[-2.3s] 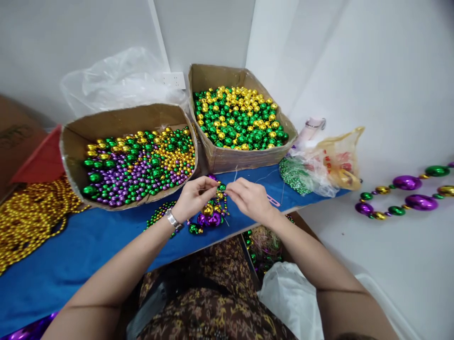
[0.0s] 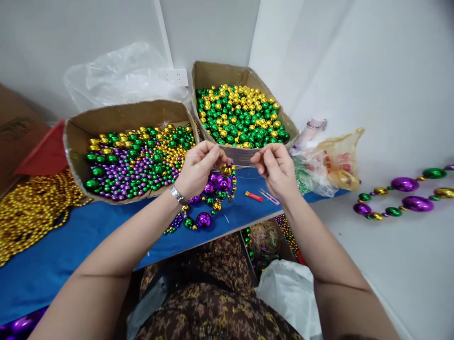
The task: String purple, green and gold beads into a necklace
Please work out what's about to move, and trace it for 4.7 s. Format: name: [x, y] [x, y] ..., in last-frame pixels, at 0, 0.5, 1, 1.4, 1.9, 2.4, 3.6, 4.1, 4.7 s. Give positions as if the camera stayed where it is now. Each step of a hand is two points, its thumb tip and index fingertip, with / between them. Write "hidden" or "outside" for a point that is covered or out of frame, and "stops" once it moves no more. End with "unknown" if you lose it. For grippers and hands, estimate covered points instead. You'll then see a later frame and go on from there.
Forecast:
purple, green and gold bead necklace: [214, 192] [212, 164] [224, 106] [235, 145] [238, 188] [240, 197] [225, 191] [222, 202] [217, 205]
left hand: [225, 147]/[220, 158] [221, 40]/[222, 61] unknown
right hand: [263, 151]/[258, 156] [249, 96]/[255, 108] outside/[313, 5] [277, 21]/[300, 59] [260, 128]/[274, 140] [258, 162]/[272, 157] [241, 176]/[235, 167] [232, 177]/[228, 169] [219, 181]/[214, 182]

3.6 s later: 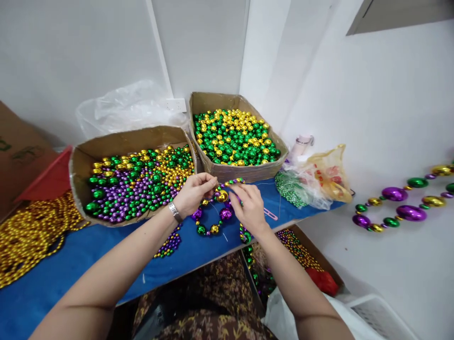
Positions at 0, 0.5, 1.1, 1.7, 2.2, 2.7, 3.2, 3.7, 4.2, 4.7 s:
purple, green and gold bead necklace: [220, 210] [218, 220] [213, 224] [216, 223] [216, 226] [216, 225] [214, 222] [217, 220] stops
left hand: [222, 179]/[216, 186] [216, 188]/[213, 196] [210, 191]/[207, 197] [206, 197]/[207, 200] [207, 201]/[207, 197] [200, 202]/[207, 202] [199, 200]/[199, 204] [175, 191]/[176, 198] [182, 200]/[178, 206] [208, 196]/[212, 194]
right hand: [235, 194]/[229, 186] [227, 196]/[223, 188] [215, 200]/[210, 201] [220, 191]/[221, 194] [212, 194]/[214, 196] [212, 200]/[214, 205] [219, 194]/[222, 199] [224, 198]/[227, 204] [227, 210]/[235, 218] [222, 196]/[219, 197]

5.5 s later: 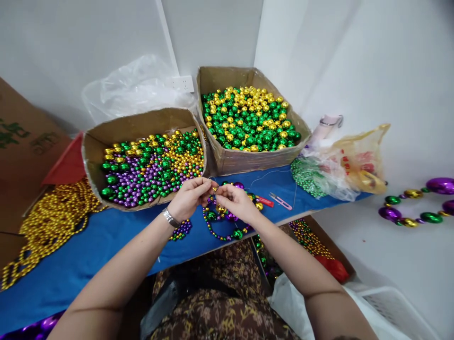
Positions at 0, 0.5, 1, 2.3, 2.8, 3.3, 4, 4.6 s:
purple, green and gold bead necklace: [227, 213] [227, 214] [227, 211] [229, 219] [231, 216] [235, 211] [227, 205] [220, 195]
left hand: [215, 182]/[216, 187] [213, 183]/[214, 188] [204, 188]/[202, 197] [220, 182]/[219, 185] [219, 196]/[216, 190] [220, 201]/[227, 196] [210, 181]/[205, 172] [206, 158]/[207, 157]
right hand: [215, 196]/[215, 194] [216, 192]/[216, 192] [248, 176]/[248, 180] [218, 194]/[218, 194] [219, 179]/[222, 184] [227, 152]/[228, 161] [254, 201]/[252, 203] [234, 204]/[226, 205]

